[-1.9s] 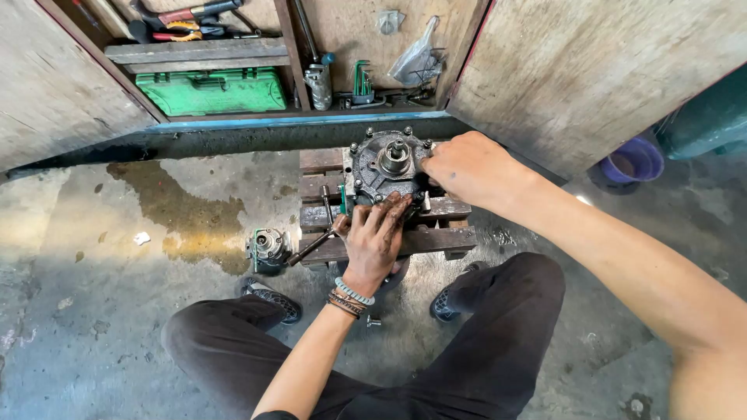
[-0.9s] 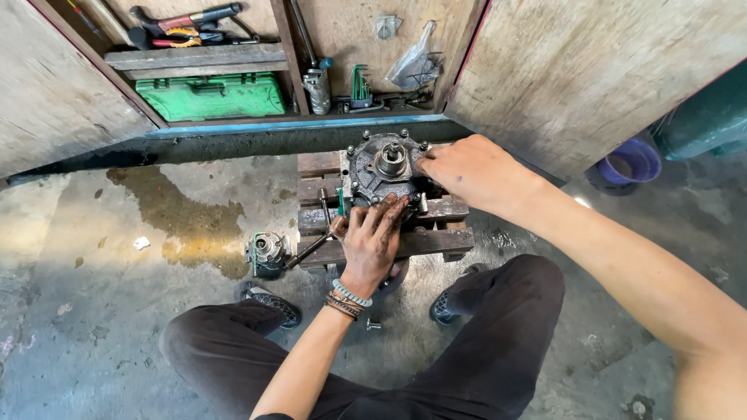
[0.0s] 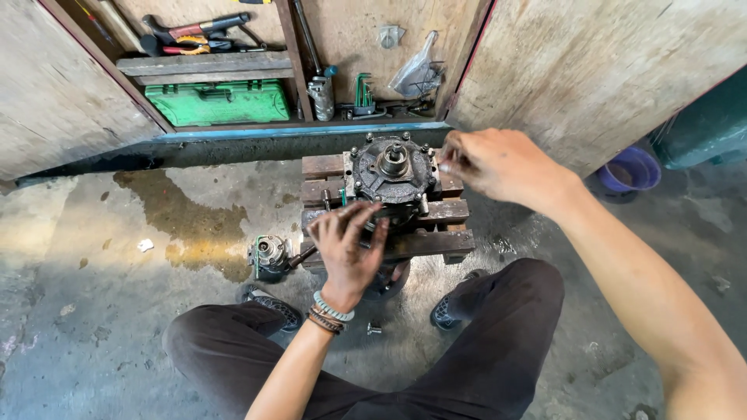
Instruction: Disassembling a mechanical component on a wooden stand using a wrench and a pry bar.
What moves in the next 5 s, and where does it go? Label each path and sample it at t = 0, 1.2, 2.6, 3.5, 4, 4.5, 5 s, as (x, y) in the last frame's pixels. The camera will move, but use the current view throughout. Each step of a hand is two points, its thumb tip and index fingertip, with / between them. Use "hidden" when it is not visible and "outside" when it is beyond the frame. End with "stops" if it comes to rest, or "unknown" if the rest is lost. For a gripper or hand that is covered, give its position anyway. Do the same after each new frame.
Y-shaped three-way socket wrench: (310, 250) (310, 250) (310, 250) (310, 250) (281, 233) (263, 248) (268, 261)
left hand: (387, 220)/(382, 201) (379, 197)/(372, 194) (342, 300)/(335, 304) (319, 277)/(314, 279) (305, 259)/(306, 253) (319, 264)/(313, 255) (340, 267)/(335, 254)
right hand: (447, 165)/(455, 159) (416, 189)/(431, 184) (434, 258)/(434, 249) (413, 262)/(413, 277) (373, 257)/(380, 242) (380, 261)/(380, 247) (383, 264)/(379, 256)

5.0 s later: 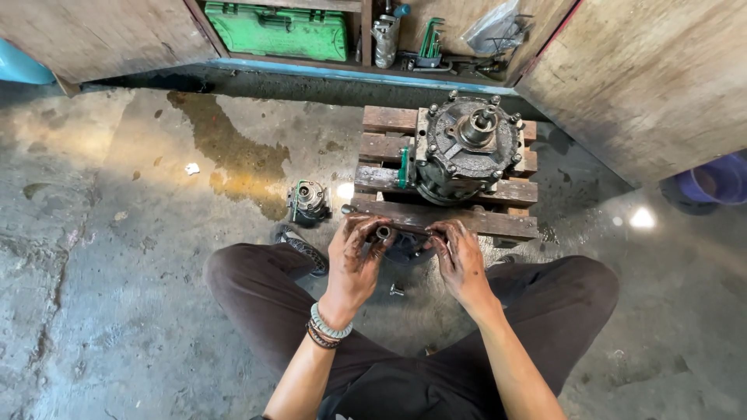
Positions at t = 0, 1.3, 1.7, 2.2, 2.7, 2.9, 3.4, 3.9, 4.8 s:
Y-shaped three-way socket wrench: (394, 225) (592, 137) (568, 133) (565, 134) (554, 138) (553, 134) (531, 135) (534, 135) (532, 122)
left hand: (392, 234)/(390, 220) (466, 211)/(462, 197) (476, 185)/(466, 146) (461, 187)/(455, 155) (488, 193)/(491, 162) (492, 191)/(493, 165) (510, 185)/(508, 157) (497, 183)/(504, 160) (501, 177)/(507, 159)
right hand: (432, 239)/(428, 229) (619, 154)/(575, 132) (575, 150)/(553, 144) (560, 151)/(540, 143) (556, 152)/(536, 146) (546, 157)/(529, 151) (545, 164)/(549, 160) (609, 139)/(528, 55) (539, 137)/(558, 120)

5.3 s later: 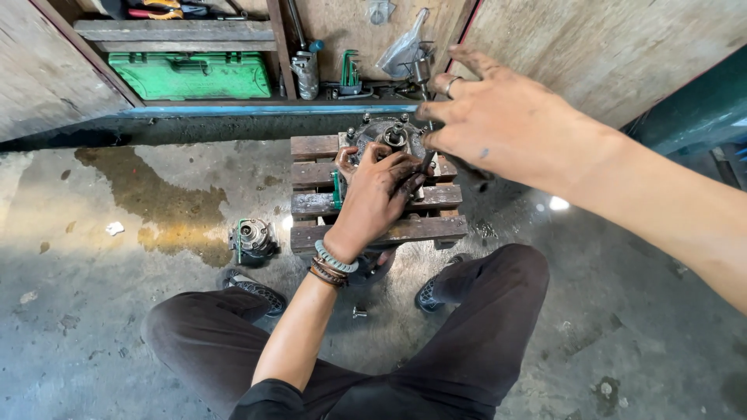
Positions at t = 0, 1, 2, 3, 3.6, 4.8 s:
Y-shaped three-way socket wrench: (437, 134) (437, 152) (429, 148) (444, 140) (459, 137) (443, 151)
left hand: (418, 182)/(420, 168) (404, 191)/(417, 169) (409, 187)/(418, 172) (409, 191)/(406, 146) (410, 197)/(394, 134) (413, 197)/(396, 139)
right hand: (464, 137)/(442, 137) (450, 131)/(439, 131) (453, 107)/(395, 95) (467, 153)/(454, 142) (452, 159)/(455, 150) (428, 178)/(454, 189)

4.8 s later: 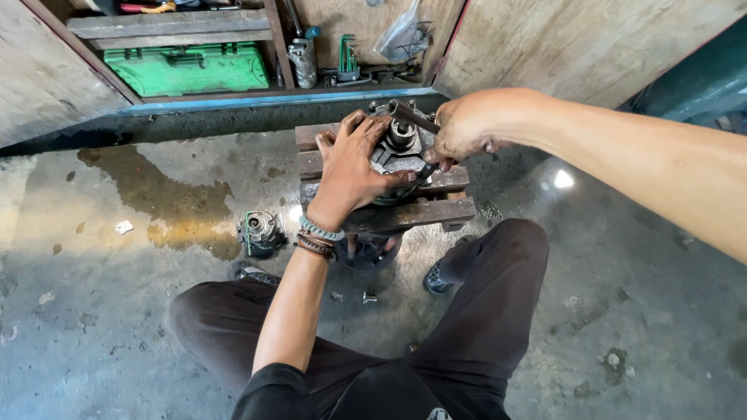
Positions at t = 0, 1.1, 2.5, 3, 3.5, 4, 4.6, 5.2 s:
Y-shaped three-way socket wrench: (441, 133) (459, 138) (455, 139) (453, 142) (437, 141) (444, 130) (482, 119) (456, 139)
left hand: (413, 181)/(393, 123) (407, 187)/(394, 120) (407, 187)/(395, 126) (407, 184)/(393, 126) (413, 180)/(393, 124) (417, 177)/(395, 117) (414, 184)/(394, 121) (413, 198)/(398, 126)
right hand: (427, 161)/(454, 171) (461, 141)/(458, 144) (432, 166)/(452, 142) (439, 170)/(457, 150) (431, 166)/(453, 149) (436, 154)/(464, 159) (493, 122)/(469, 128) (448, 165)/(448, 151)

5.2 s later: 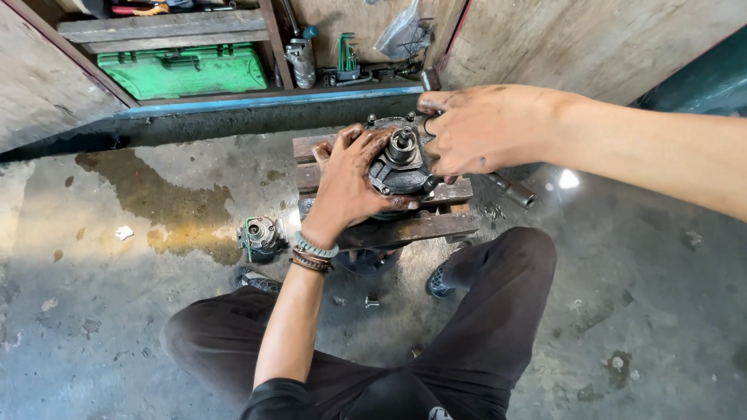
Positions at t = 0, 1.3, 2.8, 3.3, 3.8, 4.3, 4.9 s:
Y-shaped three-way socket wrench: (460, 152) (455, 150) (466, 156) (467, 159) (460, 165) (457, 171) (495, 155)
right hand: (452, 180)/(452, 164) (441, 169)/(477, 179) (460, 148)/(469, 154) (457, 176)/(472, 161) (433, 180)/(461, 161) (441, 184)/(463, 178) (473, 164)/(499, 148)

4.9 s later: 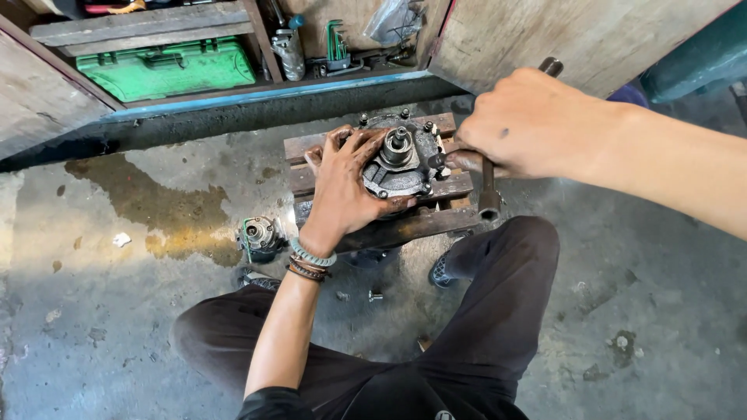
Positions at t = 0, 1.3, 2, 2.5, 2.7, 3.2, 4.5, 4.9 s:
Y-shaped three-way socket wrench: (490, 146) (426, 89) (372, 65) (370, 68) (368, 70) (365, 80) (363, 76) (360, 68)
left hand: (414, 203)/(393, 136) (388, 216)/(332, 121) (393, 213)/(356, 132) (384, 214)/(352, 137) (384, 213)/(352, 139) (387, 214)/(352, 140) (354, 138)/(332, 92) (357, 120)/(360, 106)
right hand: (468, 157)/(494, 139) (394, 107)/(431, 101) (384, 77)/(390, 78) (376, 99)/(380, 74) (379, 94)/(379, 76) (383, 92)/(378, 85) (360, 94)/(366, 60) (344, 82)/outside

